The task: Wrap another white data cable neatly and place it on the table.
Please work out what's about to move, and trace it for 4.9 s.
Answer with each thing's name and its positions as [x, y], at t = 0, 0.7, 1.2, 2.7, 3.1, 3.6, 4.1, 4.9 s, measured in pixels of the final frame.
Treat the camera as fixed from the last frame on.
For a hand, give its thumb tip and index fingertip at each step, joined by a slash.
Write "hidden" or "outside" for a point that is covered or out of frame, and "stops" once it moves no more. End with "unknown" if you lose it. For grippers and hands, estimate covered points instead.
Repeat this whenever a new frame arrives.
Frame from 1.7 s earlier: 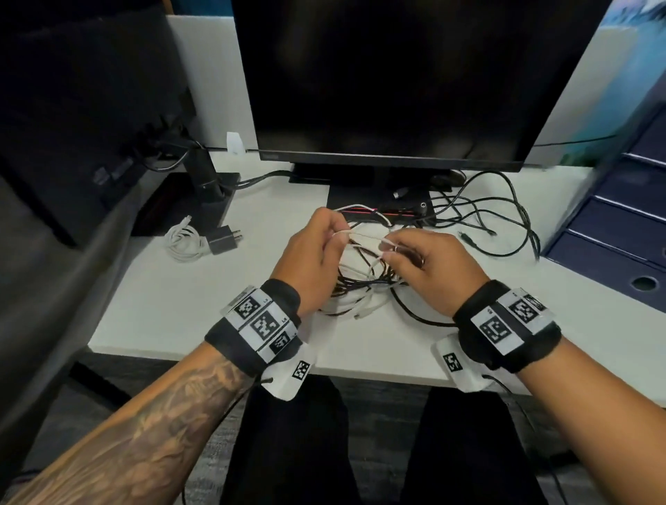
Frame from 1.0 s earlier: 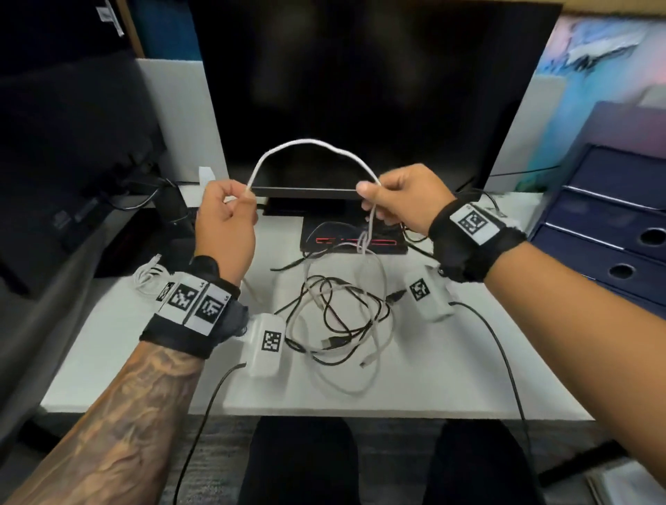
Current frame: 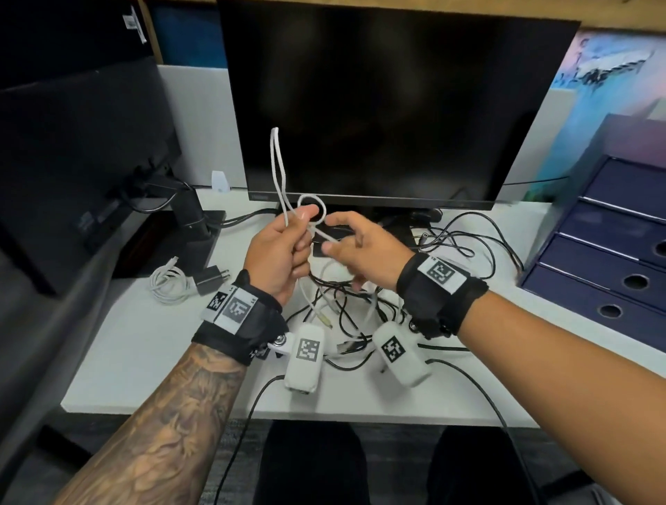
white data cable: [300, 208] [359, 225] [348, 217] [332, 257] [348, 229] [324, 213] [307, 240] [332, 246]
left hand: [304, 216]/[317, 212] [341, 236]/[354, 239] [334, 221]/[350, 240] [327, 235]/[344, 231] [330, 235]/[343, 255] [304, 208]/[314, 212] [289, 210]/[299, 204] [324, 239]/[345, 255]
right hand: [323, 247]/[324, 225] [371, 231]/[361, 200] [368, 204]/[360, 202] [339, 266]/[348, 276] [338, 232]/[338, 223] [341, 225]/[333, 249] [320, 282]/[340, 296] [340, 237]/[336, 236]

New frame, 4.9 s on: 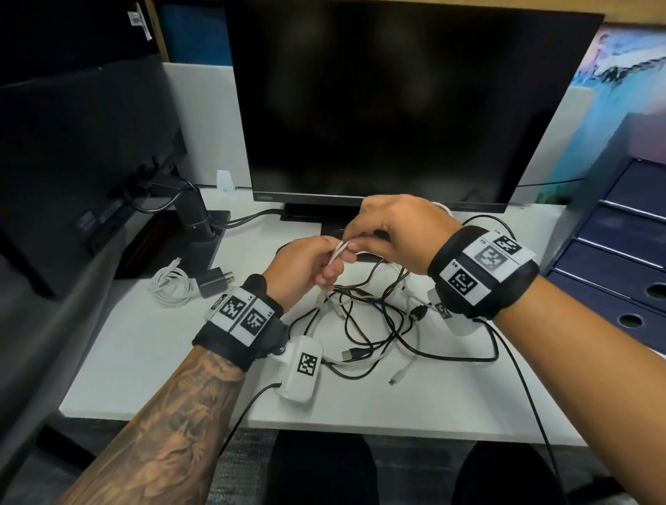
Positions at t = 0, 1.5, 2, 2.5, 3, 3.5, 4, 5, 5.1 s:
white data cable: [339, 251] [340, 252] [349, 248] [325, 249] [324, 257] [361, 260] [351, 269] stops
left hand: [331, 243]/[353, 261] [339, 244]/[350, 256] [337, 232]/[350, 254] [297, 220]/[311, 221] [318, 232]/[332, 240] [349, 237]/[359, 265] [343, 248]/[335, 274] [344, 242]/[351, 262] [340, 240]/[346, 262]
right hand: [347, 242]/[343, 240] [344, 260]/[351, 260] [363, 218]/[354, 216] [341, 277]/[340, 290] [336, 264]/[340, 270] [364, 234]/[357, 235] [351, 268]/[367, 272] [362, 255]/[367, 267] [369, 253]/[359, 260]

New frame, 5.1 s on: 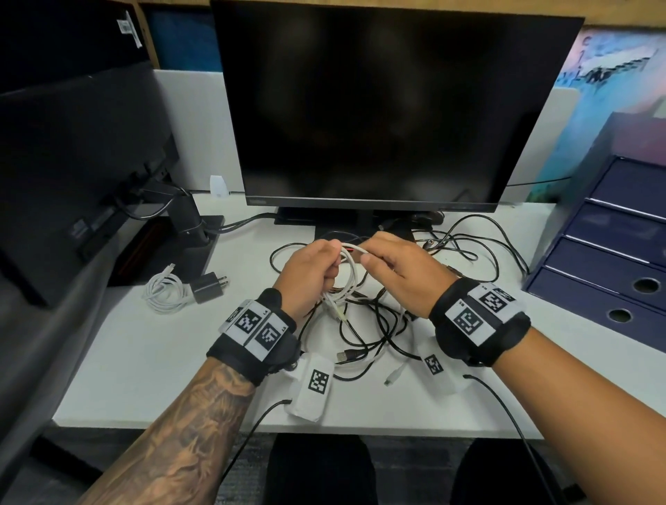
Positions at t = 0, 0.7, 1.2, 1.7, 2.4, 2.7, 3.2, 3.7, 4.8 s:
white data cable: [344, 275] [346, 268] [344, 269] [335, 262] [325, 259] [331, 261] [334, 259] [313, 249] [320, 247]
left hand: [333, 243]/[339, 265] [331, 240]/[339, 259] [331, 241]/[338, 264] [318, 236]/[327, 255] [302, 226]/[310, 242] [310, 227]/[319, 247] [315, 225]/[329, 245] [291, 211]/[303, 231] [303, 224]/[315, 231]
right hand: [361, 255]/[352, 262] [367, 256]/[356, 250] [355, 262]/[349, 261] [339, 276]/[332, 261] [355, 256]/[346, 252] [351, 257]/[340, 250] [324, 271]/[325, 272] [331, 256]/[338, 280] [345, 236]/[351, 265]

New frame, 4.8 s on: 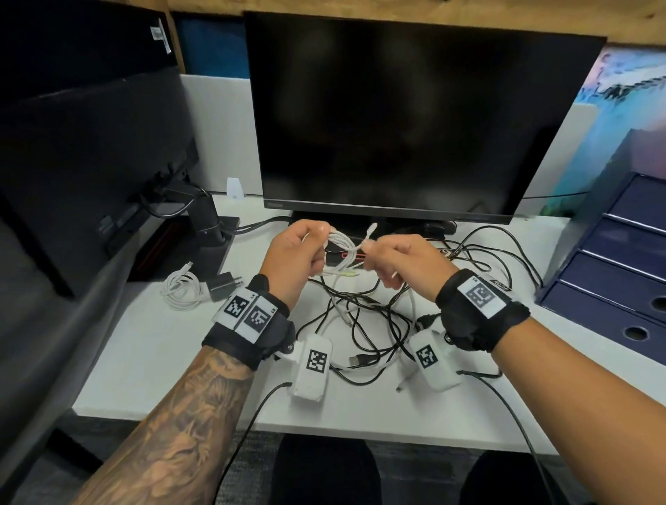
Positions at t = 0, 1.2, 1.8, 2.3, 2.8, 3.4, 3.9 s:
white data cable: [340, 251] [342, 271] [301, 261] [250, 261] [221, 274] [250, 266] [243, 264]
left hand: [322, 228]/[334, 235] [334, 237]/[337, 244] [286, 220]/[298, 229] [205, 262]/[214, 264] [199, 280]/[207, 272] [218, 277]/[221, 283] [213, 271]/[219, 275]
right hand: [363, 242]/[367, 270] [349, 261]/[344, 264] [320, 260]/[319, 269] [261, 266]/[262, 267] [232, 282]/[235, 273] [260, 266]/[261, 264] [262, 252]/[266, 253]

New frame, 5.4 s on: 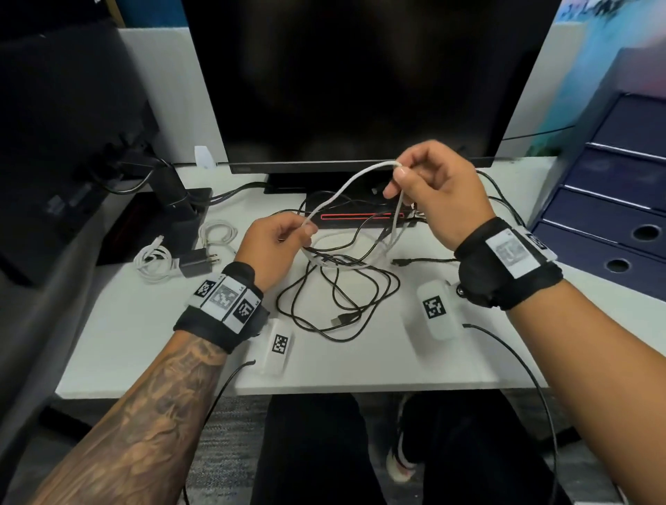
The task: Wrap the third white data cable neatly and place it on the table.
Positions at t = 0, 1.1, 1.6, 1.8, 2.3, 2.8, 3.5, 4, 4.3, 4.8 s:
white data cable: [359, 175] [326, 44] [396, 78] [448, 124] [404, 221] [390, 210] [372, 138] [363, 170] [362, 184] [339, 175]
left hand: [309, 227]/[315, 231] [274, 141]/[289, 144] [325, 170]/[341, 180] [360, 192]/[373, 195] [382, 237]/[390, 249] [369, 234]/[381, 236] [345, 149]/[350, 174] [349, 173]/[367, 180] [357, 187]/[377, 193] [326, 134]/[338, 129]
right hand: [400, 170]/[400, 170] [384, 162]/[407, 109] [364, 183]/[360, 137] [385, 184]/[367, 153] [453, 227]/[448, 232] [432, 180]/[436, 189] [413, 115]/[405, 120] [389, 152]/[377, 156] [379, 164]/[367, 163] [363, 198]/[345, 190]

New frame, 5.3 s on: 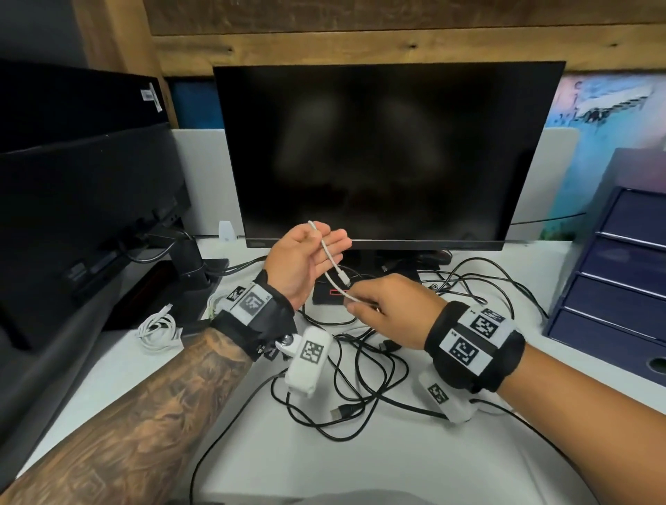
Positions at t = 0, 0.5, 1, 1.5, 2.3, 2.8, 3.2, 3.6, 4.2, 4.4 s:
white data cable: [335, 266] [375, 265] [358, 238] [344, 253] [365, 266] [341, 240] [347, 254] [335, 251] [352, 245] [357, 258]
left hand: [319, 232]/[332, 232] [365, 265]/[373, 285] [351, 240]/[366, 247] [333, 228]/[347, 217] [359, 259]/[357, 285] [319, 231]/[310, 252] [337, 248]/[322, 264] [326, 222]/[333, 220] [351, 244]/[355, 268] [351, 260]/[354, 278]
right hand: [348, 302]/[361, 313] [375, 273]/[376, 270] [384, 249]/[365, 229] [347, 291]/[336, 288] [366, 277]/[363, 280] [382, 265]/[370, 265] [399, 233]/[400, 242] [358, 284]/[343, 278] [360, 253]/[359, 261] [365, 253]/[367, 254]

